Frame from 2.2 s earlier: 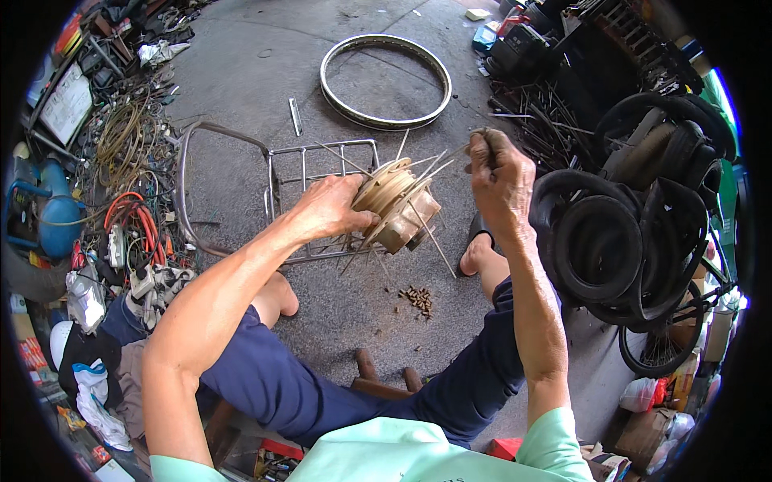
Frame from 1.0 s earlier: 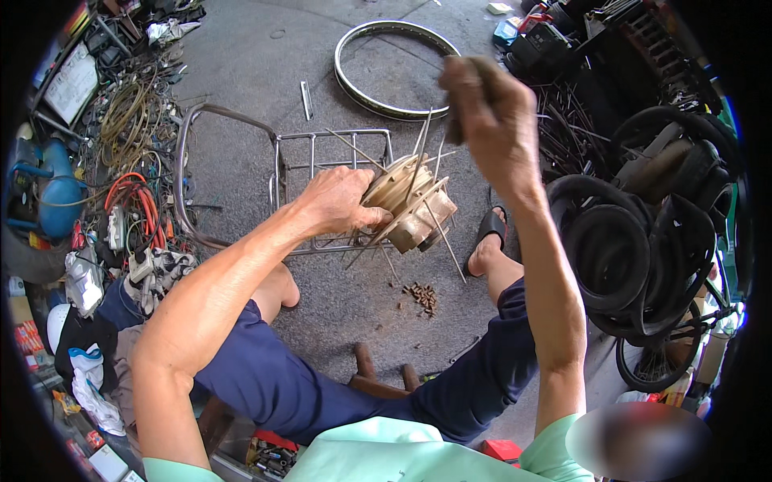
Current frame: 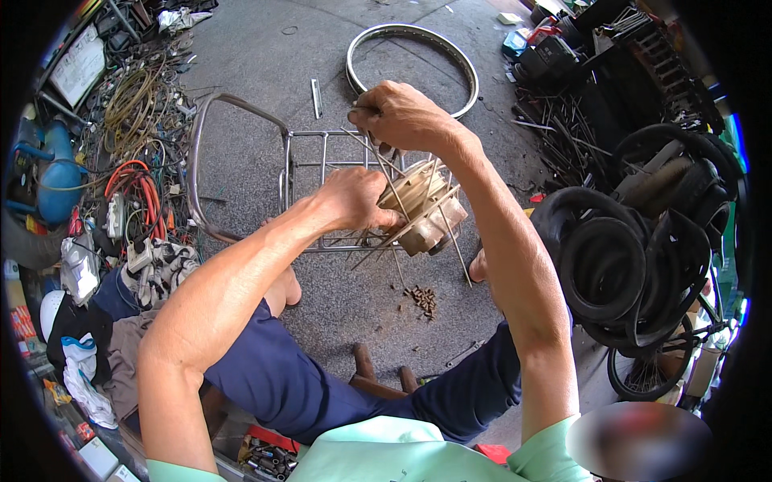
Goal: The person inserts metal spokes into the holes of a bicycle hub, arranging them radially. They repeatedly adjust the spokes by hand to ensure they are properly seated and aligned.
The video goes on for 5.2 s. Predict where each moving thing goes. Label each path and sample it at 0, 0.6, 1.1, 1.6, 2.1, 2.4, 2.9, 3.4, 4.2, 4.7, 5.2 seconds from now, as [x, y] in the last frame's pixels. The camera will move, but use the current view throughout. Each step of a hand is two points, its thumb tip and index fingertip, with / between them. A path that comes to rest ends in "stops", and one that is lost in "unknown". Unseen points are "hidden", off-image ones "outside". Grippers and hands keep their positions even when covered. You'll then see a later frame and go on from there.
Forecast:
metal wheel hub with spokes: [420, 208] [408, 210] [431, 220] [446, 226] [441, 219] [431, 223] [428, 220] [429, 206] [424, 202] [418, 201] [416, 202]
thin metal spoke: [388, 178] [386, 191] [420, 201] [458, 213] [438, 202] [438, 216] [437, 239] [429, 239] [419, 232] [416, 252] [415, 268]
left hand: [393, 224]/[367, 201] [385, 221]/[375, 199] [401, 228]/[392, 207] [429, 214]/[416, 196] [414, 217]/[403, 196] [416, 214]/[404, 192] [410, 211]/[401, 191] [395, 210]/[386, 190] [390, 208]/[382, 192] stops
right hand: [354, 117]/[364, 128] [350, 129]/[353, 126] [403, 133]/[397, 126] [444, 159]/[441, 153] [416, 150]/[404, 140] [425, 129]/[426, 136] [411, 156]/[420, 160] [431, 259]/[441, 261] [433, 277]/[435, 279] [431, 288]/[430, 292] [428, 329]/[428, 329]

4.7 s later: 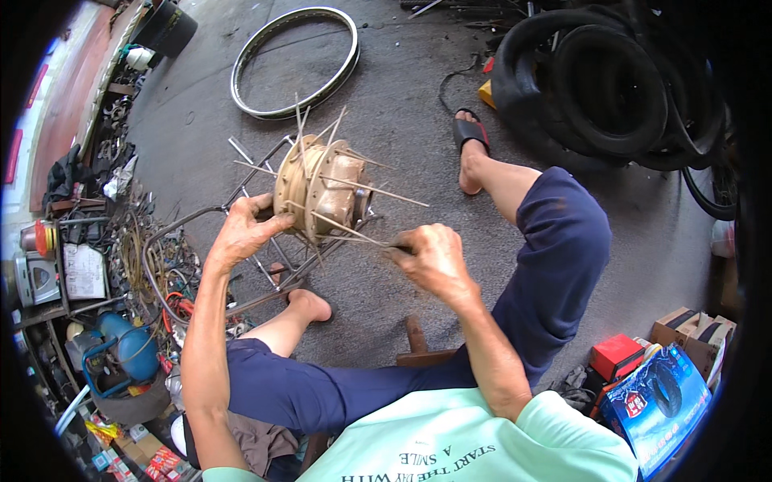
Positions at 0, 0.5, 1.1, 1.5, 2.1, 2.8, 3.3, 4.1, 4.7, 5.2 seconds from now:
metal wheel hub with spokes: [321, 187] [321, 188] [319, 189] [320, 188] [334, 185] [373, 210] [383, 197] [319, 216] [288, 217] [272, 211]
thin metal spoke: [350, 230] [350, 249] [335, 234] [348, 235] hidden hidden hidden hidden hidden hidden
left hand: [290, 220]/[290, 206] [291, 219]/[290, 206] [290, 220]/[288, 206] [289, 218]/[289, 203] [307, 213]/[303, 205] [362, 248]/[360, 234] [378, 251]/[373, 228] [323, 257]/[321, 243] [269, 262]/[257, 242] [265, 257]/[249, 235]
right hand: [387, 253]/[394, 255] [401, 296]/[405, 294] [362, 259]/[376, 259] [377, 262]/[409, 265] [309, 161]/[368, 164] [392, 191]/[407, 196] [424, 189]/[422, 192] [339, 202]/[352, 192] [328, 322]/[342, 298] [544, 295]/[541, 282]

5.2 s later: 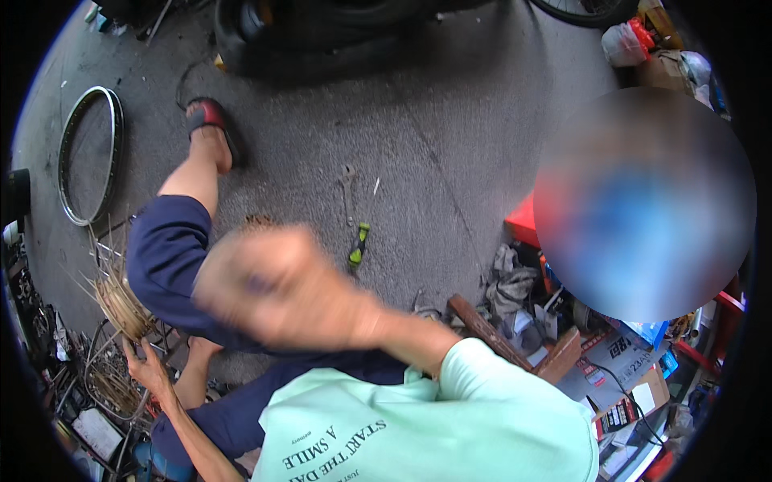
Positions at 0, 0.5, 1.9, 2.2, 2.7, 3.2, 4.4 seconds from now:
metal wheel hub with spokes: [123, 304] [132, 301] [136, 264] [142, 277] [170, 282] [174, 281] [134, 295]
left hand: [141, 339]/[124, 332] [148, 359]/[124, 346] [125, 397]/[116, 392] [115, 404]/[105, 411] [128, 411]/[120, 411] [131, 413]/[127, 413] [137, 326]/[137, 331]
right hand: [231, 293]/[225, 278] [418, 273]/[427, 272] [436, 276]/[446, 273] [488, 140]/[492, 136] [260, 133]/[258, 110] [230, 195]/[229, 165] [121, 294]/[129, 238]

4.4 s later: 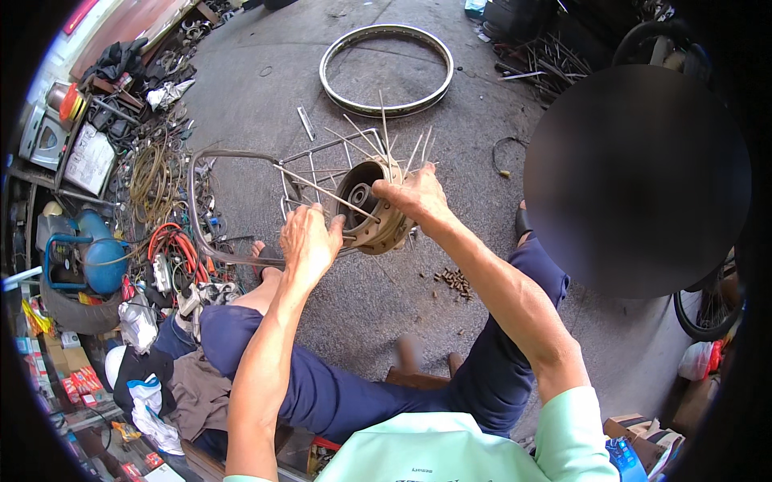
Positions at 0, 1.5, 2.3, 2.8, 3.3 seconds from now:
metal wheel hub with spokes: [376, 205] [439, 178] [396, 178] [402, 177] [377, 188]
left hand: [340, 219]/[321, 216] [403, 167]/[404, 180] [366, 195]/[364, 211] [362, 279]/[356, 258] [359, 274]/[355, 263]
right hand: [378, 190]/[423, 177] [464, 184]/[480, 175] [404, 172]/[447, 162] [423, 172]/[449, 171] [377, 194]/[420, 167]

